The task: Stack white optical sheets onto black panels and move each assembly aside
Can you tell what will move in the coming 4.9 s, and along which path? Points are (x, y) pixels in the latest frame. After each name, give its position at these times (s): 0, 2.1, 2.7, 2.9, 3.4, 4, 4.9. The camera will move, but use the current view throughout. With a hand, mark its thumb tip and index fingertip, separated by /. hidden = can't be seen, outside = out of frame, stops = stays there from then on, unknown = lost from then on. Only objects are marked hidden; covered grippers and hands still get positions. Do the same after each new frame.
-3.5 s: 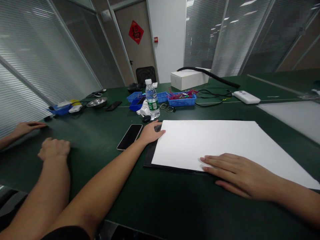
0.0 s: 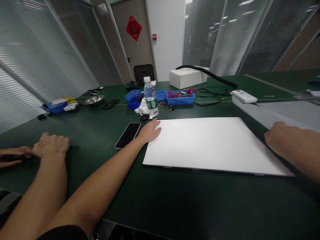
opaque white sheet: (207, 144) (207, 144) (207, 144) (207, 144) (207, 144) (207, 144) (216, 128)
translucent white sheet: (282, 119) (271, 131) (213, 142) (212, 142) (211, 142) (212, 142) (217, 127)
left hand: (160, 128)/(160, 122) (159, 128)/(160, 121) (163, 128)/(160, 121) (162, 128)/(160, 121) (161, 128)/(160, 121) (162, 127)/(161, 121) (165, 129)/(167, 124)
right hand: (269, 132)/(277, 138) (255, 139)/(260, 145) (218, 166)/(207, 159) (217, 169)/(206, 159) (216, 173)/(201, 159) (223, 174)/(209, 169) (255, 148)/(252, 146)

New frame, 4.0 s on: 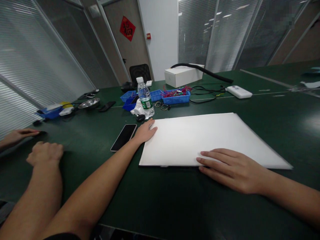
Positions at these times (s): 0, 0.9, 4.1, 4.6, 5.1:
black flat panel: hidden (208, 141) (207, 151) (199, 144) (199, 144)
opaque white sheet: (204, 140) (210, 126) hidden hidden hidden
translucent white sheet: (204, 140) (209, 125) (281, 115) (281, 115) hidden
left hand: (156, 128)/(155, 121) (159, 129)/(161, 124) (145, 119)/(151, 119) (151, 128)/(153, 125) (157, 128)/(155, 130)
right hand: (215, 172)/(201, 168) (246, 144)/(241, 143) unknown

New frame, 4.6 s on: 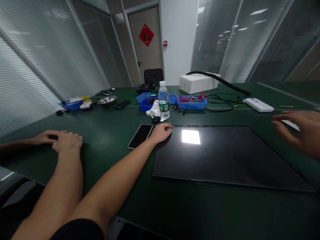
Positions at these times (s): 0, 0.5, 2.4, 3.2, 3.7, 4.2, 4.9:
translucent white sheet: (293, 125) hidden (290, 149) (292, 153) (264, 149) stops
translucent white sheet: hidden hidden outside outside outside outside (307, 153)
left hand: (172, 130)/(174, 128) (180, 132)/(176, 133) (173, 133)/(181, 129) (176, 129)/(179, 125) (177, 130)/(180, 125) (178, 131)/(181, 128) (180, 131)/(182, 127)

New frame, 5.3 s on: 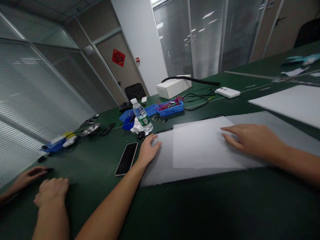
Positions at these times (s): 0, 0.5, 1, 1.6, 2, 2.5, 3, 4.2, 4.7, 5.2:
translucent white sheet: (238, 140) (215, 147) (207, 150) (202, 149) (201, 150) (200, 148) (199, 149) (193, 153) stops
translucent white sheet: (293, 104) (293, 104) (293, 104) (293, 104) (293, 104) (293, 104) (293, 104) hidden (237, 142) (220, 141)
left hand: (160, 143)/(158, 136) (160, 144)/(159, 137) (157, 144)/(158, 138) (155, 143)/(154, 138) stops
right hand: (225, 138)/(222, 131) (222, 147)/(214, 142) (232, 128)/(231, 123) (226, 137)/(229, 129) (223, 143)/(217, 131) (231, 185)/(203, 158) (227, 171)/(207, 157) unknown

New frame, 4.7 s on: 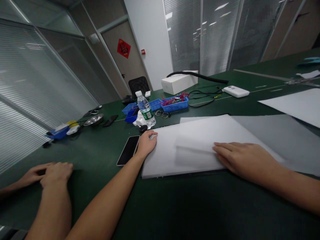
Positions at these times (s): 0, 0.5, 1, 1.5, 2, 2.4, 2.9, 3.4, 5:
opaque white sheet: (298, 107) (298, 107) (298, 107) (298, 107) (298, 107) (298, 107) outside hidden (214, 150)
translucent white sheet: (245, 141) (226, 139) (208, 144) (204, 144) (204, 144) (204, 146) (198, 146) (198, 146) hidden
left hand: (154, 137)/(157, 134) (157, 136)/(158, 134) (157, 136)/(157, 133) (154, 137)/(156, 132) (155, 137)/(156, 131) (155, 138)/(157, 132) (157, 140)/(157, 133) (156, 141)/(156, 133) (161, 142)/(160, 131)
right hand: (222, 156)/(215, 150) (224, 147)/(218, 138) (224, 149)/(218, 143) (230, 137)/(229, 130) (230, 138)/(229, 130) (237, 130)/(237, 123) (277, 117)/(317, 124) unknown

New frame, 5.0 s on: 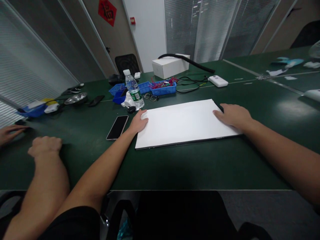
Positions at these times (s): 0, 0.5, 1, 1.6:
black flat panel: (184, 124) (184, 124) (185, 120) (188, 118)
opaque white sheet: (184, 123) (183, 123) (185, 119) (187, 116)
right hand: (212, 111)/(218, 106) (211, 110)/(219, 107) (227, 98)/(222, 95) (221, 105)/(217, 104)

